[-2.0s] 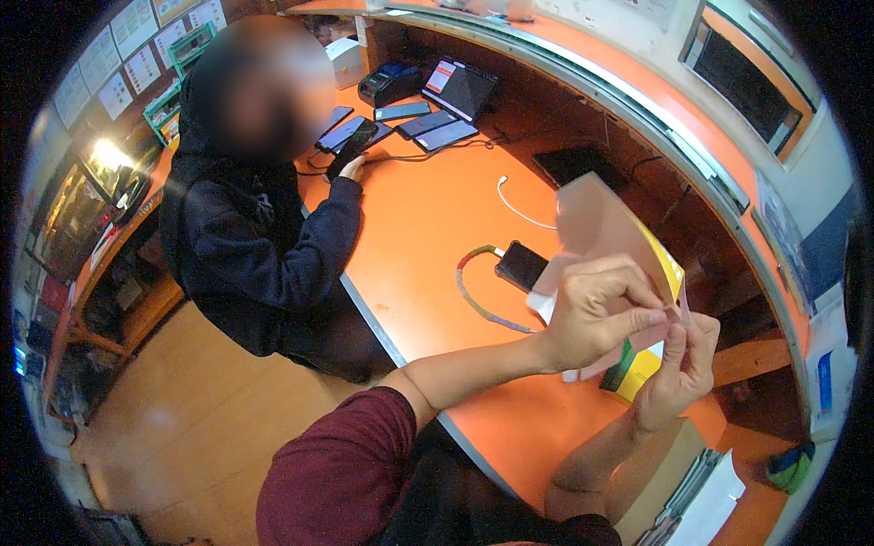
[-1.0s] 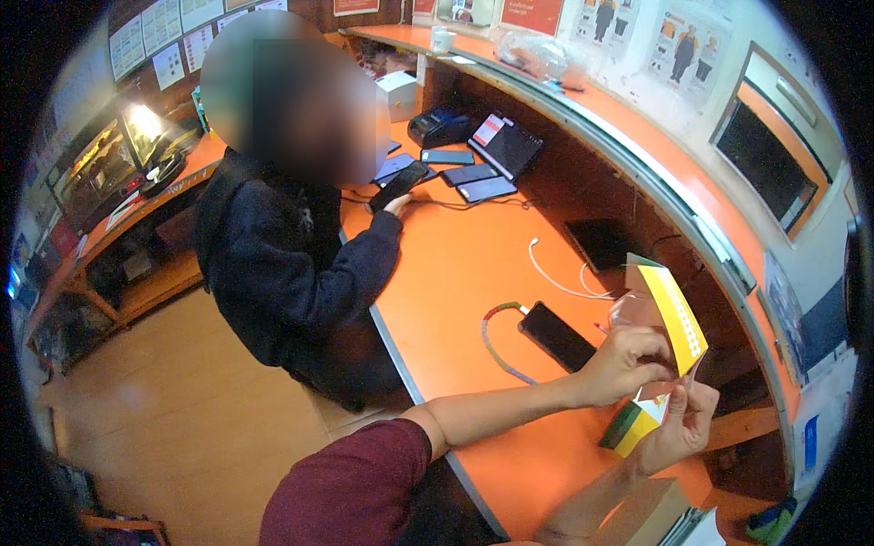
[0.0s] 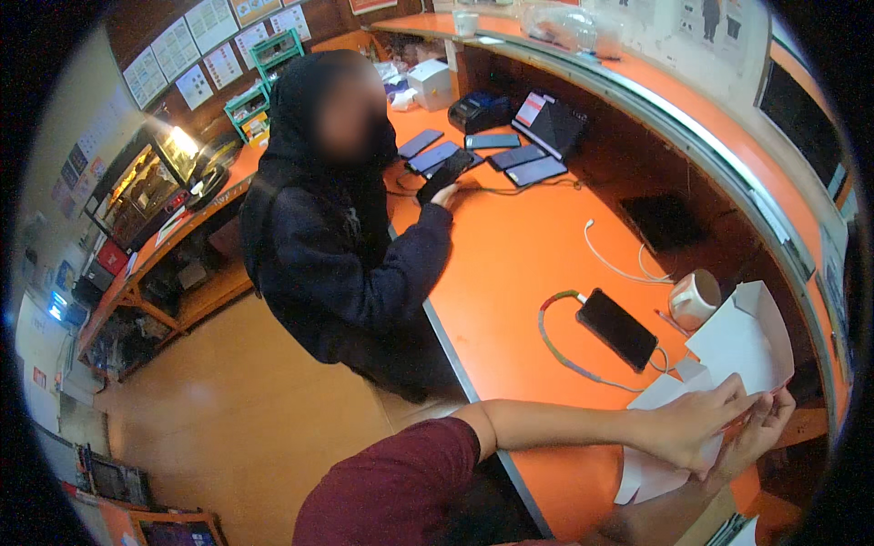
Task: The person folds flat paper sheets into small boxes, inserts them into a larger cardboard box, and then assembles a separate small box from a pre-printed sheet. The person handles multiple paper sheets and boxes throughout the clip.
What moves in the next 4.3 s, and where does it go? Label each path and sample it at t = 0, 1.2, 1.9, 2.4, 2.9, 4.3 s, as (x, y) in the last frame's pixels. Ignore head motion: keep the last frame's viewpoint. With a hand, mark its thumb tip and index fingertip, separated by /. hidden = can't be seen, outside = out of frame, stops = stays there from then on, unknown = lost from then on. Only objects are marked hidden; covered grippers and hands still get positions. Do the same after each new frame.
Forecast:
colorful printed cardboard box sheet: (717, 375) (697, 364) (696, 300) (684, 345) (706, 324) (679, 318)
left hand: (690, 468)/(758, 391) (709, 355)/(713, 344) (707, 380)/(722, 329) (704, 344)/(711, 322) (713, 366)/(719, 332) (712, 356)/(716, 334)
right hand: (767, 398)/(772, 394) (729, 383)/(747, 354) (729, 356)/(751, 337) (730, 363)/(744, 345) (727, 356)/(742, 352) (717, 366)/(726, 368)

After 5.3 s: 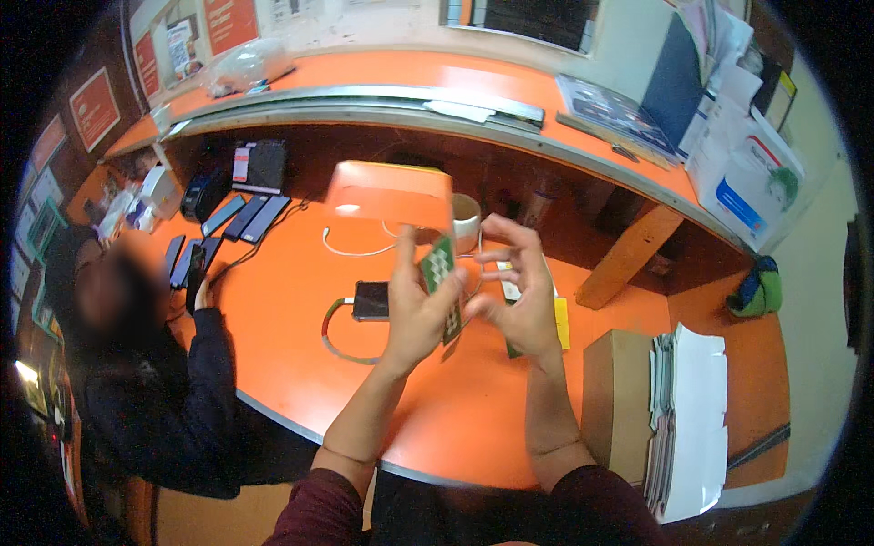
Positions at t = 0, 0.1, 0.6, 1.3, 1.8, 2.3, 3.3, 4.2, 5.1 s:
colorful printed cardboard box sheet: (407, 225) (376, 238) (393, 263) (437, 218) (381, 273) (391, 273) (397, 224) (408, 249) (441, 307)
left hand: (460, 269)/(436, 230) (419, 248)/(391, 225) (436, 262)/(414, 235) (504, 294)/(503, 277) (459, 280)/(445, 248) (478, 279)/(459, 249) (463, 271)/(461, 243) (409, 267)/(388, 218) (463, 287)/(444, 293)
right hand: (451, 317)/(488, 223) (427, 345)/(449, 252) (449, 299)/(469, 277) (525, 257)/(524, 252) (482, 282)/(483, 265) (490, 278)/(497, 274) (447, 304)/(480, 253) (431, 312)/(442, 277) (487, 282)/(491, 266)

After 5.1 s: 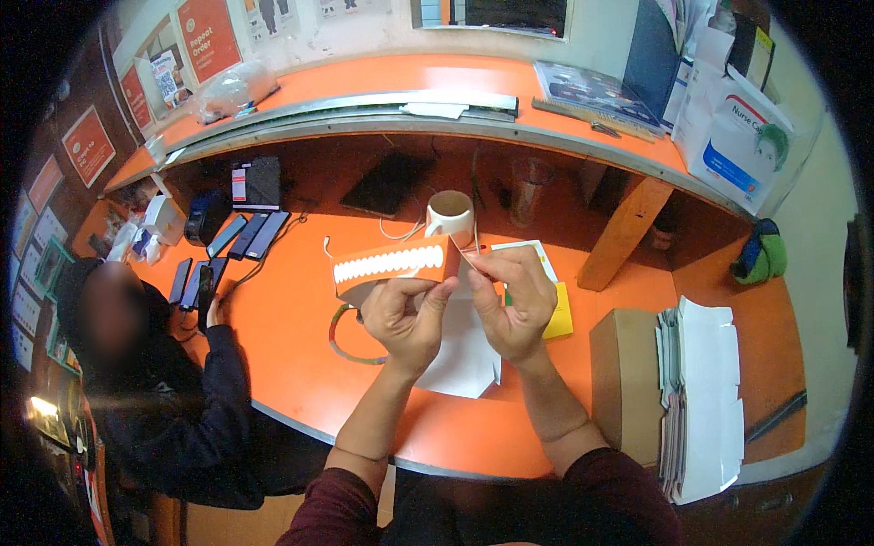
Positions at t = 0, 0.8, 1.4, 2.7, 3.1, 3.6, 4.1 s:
colorful printed cardboard box sheet: (430, 300) (445, 281) (421, 276) (387, 277) (382, 246) (399, 246) (388, 263)
left hand: (451, 279)/(433, 287) (453, 256)/(447, 268) (437, 255)/(438, 258) (331, 251)/(324, 237) (435, 254)/(431, 233) (447, 254)/(440, 239) (449, 260)/(445, 249)
right hand: (472, 271)/(472, 255) (471, 255)/(473, 253) (451, 270)/(461, 266) (424, 323)/(432, 257) (466, 270)/(451, 240) (472, 250)/(474, 245) (468, 249)/(472, 249)

